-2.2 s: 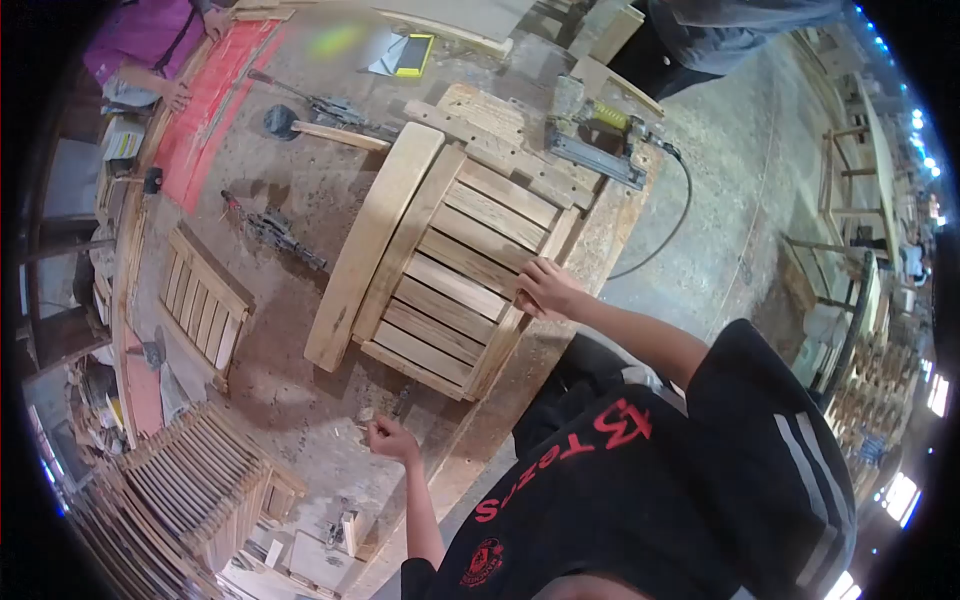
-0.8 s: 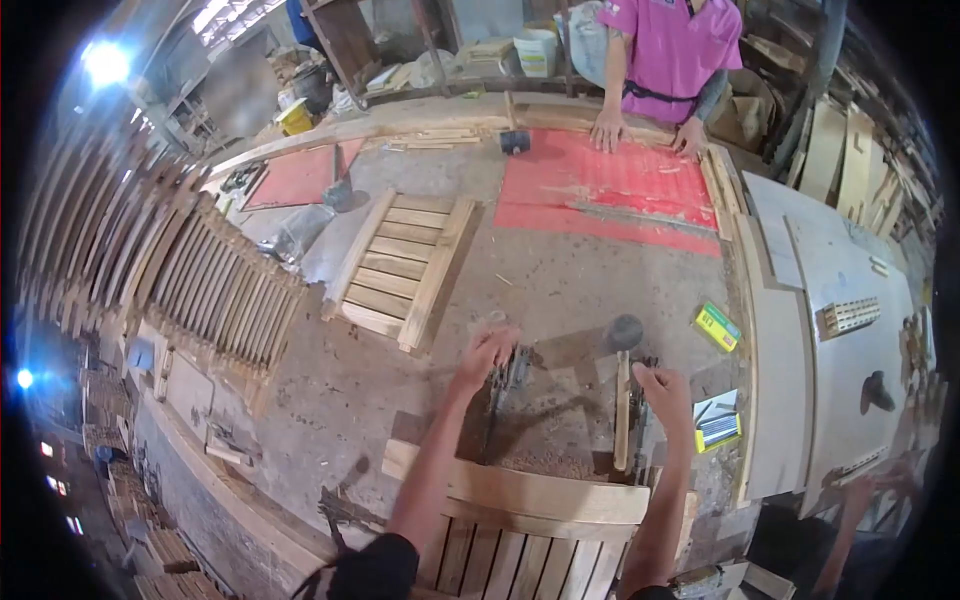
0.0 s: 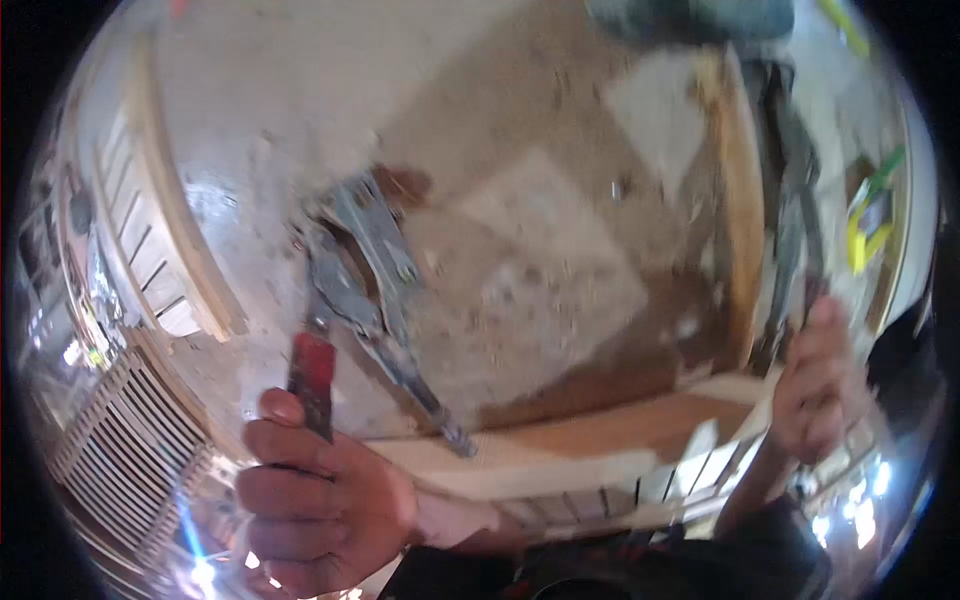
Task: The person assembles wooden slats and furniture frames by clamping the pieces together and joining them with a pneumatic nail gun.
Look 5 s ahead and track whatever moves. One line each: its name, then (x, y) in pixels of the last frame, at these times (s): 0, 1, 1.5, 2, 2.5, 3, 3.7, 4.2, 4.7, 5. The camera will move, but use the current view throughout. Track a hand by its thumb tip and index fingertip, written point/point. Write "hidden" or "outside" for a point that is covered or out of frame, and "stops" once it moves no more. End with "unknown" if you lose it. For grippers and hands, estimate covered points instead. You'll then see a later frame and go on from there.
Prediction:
pneumatic nail gun: (804, 448) (804, 448) (804, 448) (756, 507) (743, 523) (704, 520) (652, 565) (703, 525) (707, 510) (708, 537)
red-handled toggle clamp: (357, 285) (378, 329) stops
rusty metal toggle clamp: hidden hidden (416, 556) (416, 556) (414, 567) (408, 574) (402, 583) (398, 591) (406, 584) (409, 580)
left hand: (281, 563)/(332, 542) outside (413, 544)/(410, 535) (392, 545)/(396, 535) (391, 551)/(395, 543) (390, 554)/(392, 545) (390, 558)/(391, 546) (391, 565)/(394, 553) (393, 558)/(393, 547) (397, 554)/(397, 542)
right hand: (817, 415)/(806, 409) (861, 517)/(878, 505) (807, 475)/(809, 462) (741, 545)/(741, 540) (725, 561)/(725, 554) (679, 557)/(681, 558) outside/(633, 591) (682, 558)/(687, 548) (693, 546)/(697, 533) (685, 574)/(694, 561)

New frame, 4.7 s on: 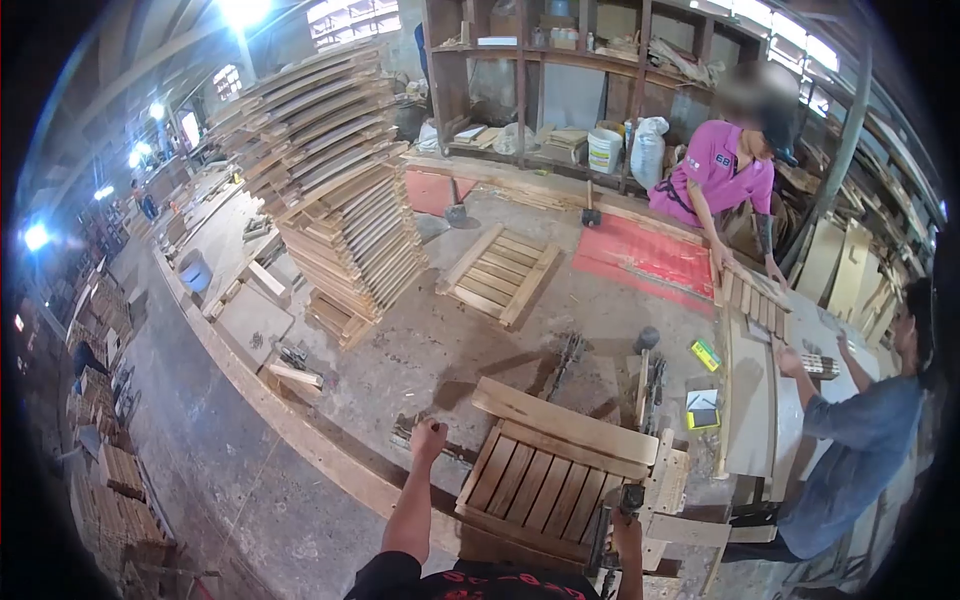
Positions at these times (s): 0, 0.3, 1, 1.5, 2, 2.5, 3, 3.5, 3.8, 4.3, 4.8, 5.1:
pneumatic nail gun: (618, 522) (623, 516) (621, 520) (592, 461) (567, 457) (531, 442) (523, 496) (481, 530) (493, 535) (515, 545) (573, 563) (579, 564)
right hand: (616, 511)/(614, 522) (615, 513)/(617, 521) (618, 514)/(617, 519) (583, 458)/(587, 463) (557, 457)/(562, 461) (521, 444)/(528, 444) (516, 509)/(529, 510) (484, 543)/(494, 520) (495, 550)/(505, 527) (522, 557)/(530, 536) (578, 576)/(585, 552) (583, 579)/(593, 556)

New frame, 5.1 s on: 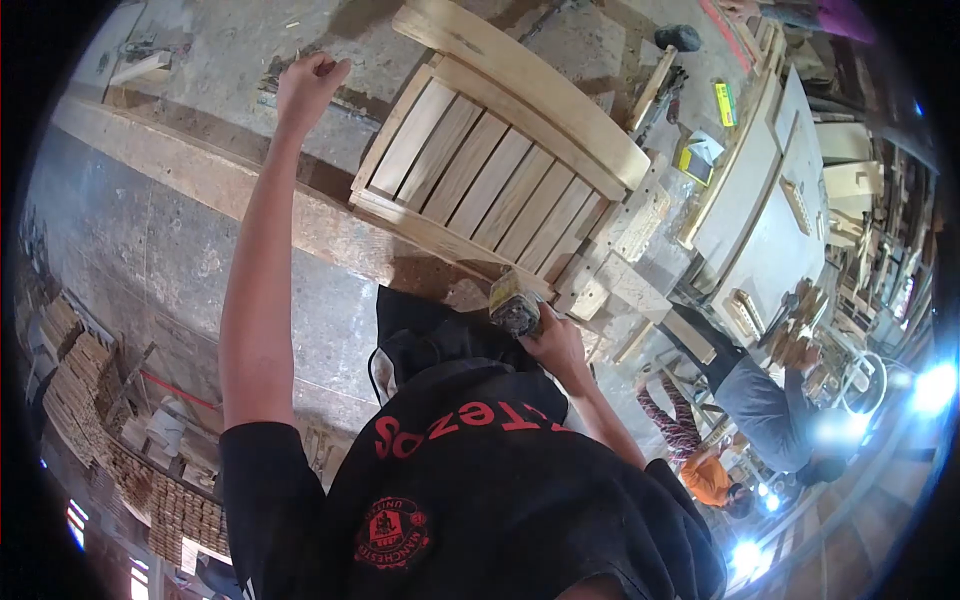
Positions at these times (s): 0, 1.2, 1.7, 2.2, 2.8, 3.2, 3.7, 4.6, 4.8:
slatted wooden panel: (486, 177) (486, 177) (486, 177) (486, 177) (486, 177) (470, 162) (478, 168) (557, 198) (500, 76)
pneumatic nail gun: (516, 306) (615, 307) (619, 313) (619, 313) (619, 313) (619, 313) (619, 313) (619, 313) hidden
rusty metal toggle clamp: (315, 96) (271, 84) stops
narrow wooden spacer strip: (391, 129) (391, 129) (391, 129) (391, 129) (403, 117) (405, 123) (389, 179) (389, 179) hidden
left hand: (347, 63)/(331, 73) (328, 98)/(313, 97) outside/(524, 11) outside (392, 112)/(367, 107) (378, 155)/(368, 142) (422, 171)/(403, 140) (534, 207)/(522, 207) (260, 110)/(272, 132)
right hand: (522, 337)/(537, 301) (642, 315)/(635, 313) (689, 153)/(672, 142) (719, 112)/(697, 102) (679, 57)/(693, 53) (563, 137)/(601, 122) (568, 159)/(600, 143) (620, 296)/(611, 288) (612, 290)/(606, 279)

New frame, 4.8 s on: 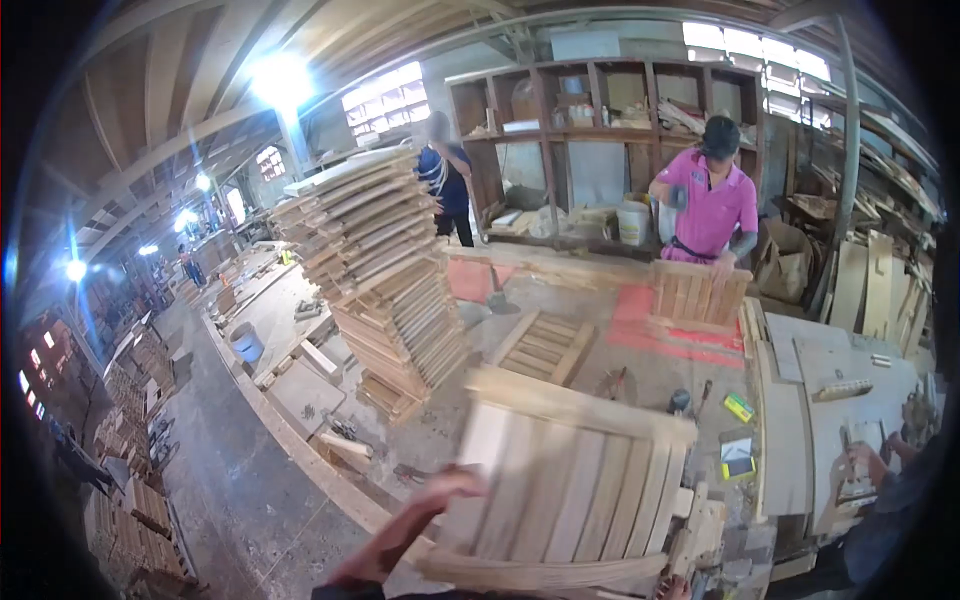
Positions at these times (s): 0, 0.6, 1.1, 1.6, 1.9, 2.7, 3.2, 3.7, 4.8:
slatted wooden panel: (558, 483) (273, 162) (324, 154) (312, 184) (304, 189) (308, 199) (290, 224) (299, 214) (292, 219)
slatted wooden panel: (543, 348) (543, 348) (543, 348) (543, 348) (543, 348) (543, 348) (543, 348) (543, 348) (523, 373)
left hand: (475, 488)/(476, 497) (202, 191)/(212, 181) (255, 158)/(261, 169) (282, 196)/(283, 187) (288, 192)/(285, 184) (301, 182)/(291, 182) (279, 201)/(269, 193) stops
right hand: (681, 576)/(676, 572) (488, 502)/(485, 506) (508, 495)/(509, 501) (493, 485)/(494, 490) (466, 492)/(476, 488) (492, 468)/(495, 472) (527, 396)/(533, 399) (534, 395)/(557, 391) (523, 415)/(538, 425)

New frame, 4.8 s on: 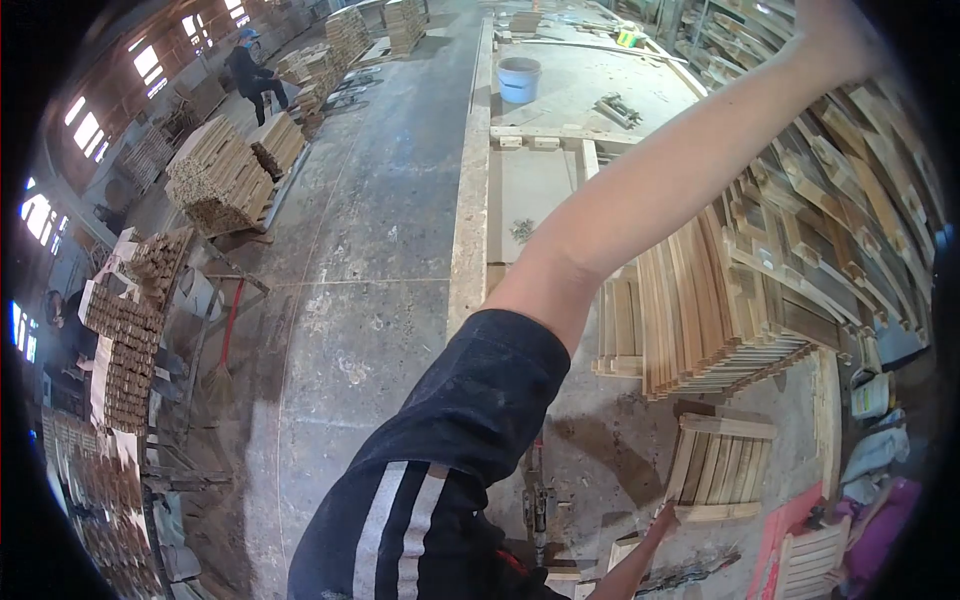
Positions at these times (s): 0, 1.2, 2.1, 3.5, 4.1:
right hand: (672, 499)/(665, 518) (673, 499)/(669, 518) (670, 502)/(661, 515) (690, 510)/(682, 510) (689, 511)/(684, 511)

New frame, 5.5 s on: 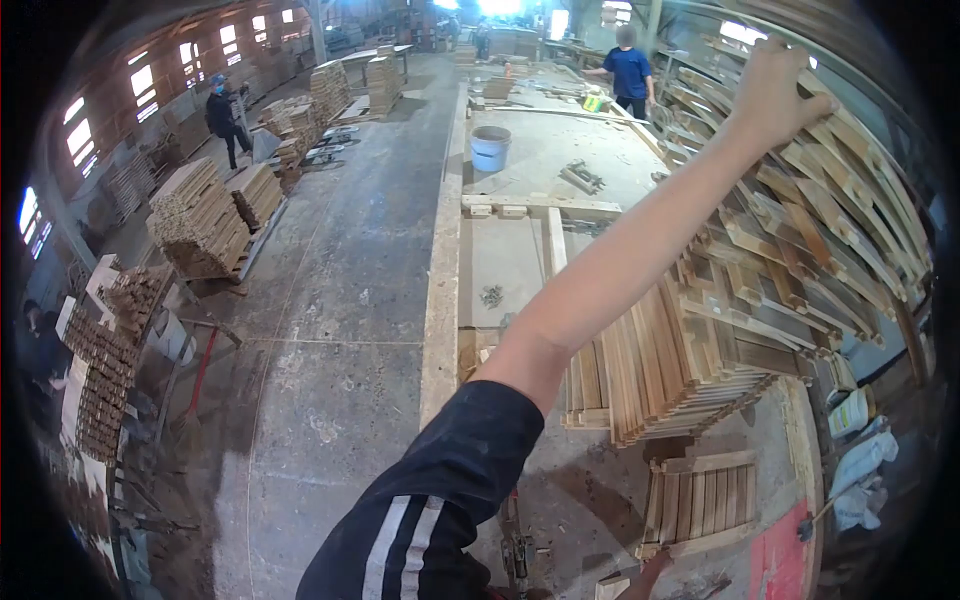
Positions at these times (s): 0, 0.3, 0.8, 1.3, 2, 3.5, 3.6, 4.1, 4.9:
left hand: (830, 114)/(804, 78) (828, 112)/(802, 78) (829, 111)/(799, 79) (826, 115)/(800, 77) (825, 111)/(797, 73) (826, 98)/(799, 47) stops

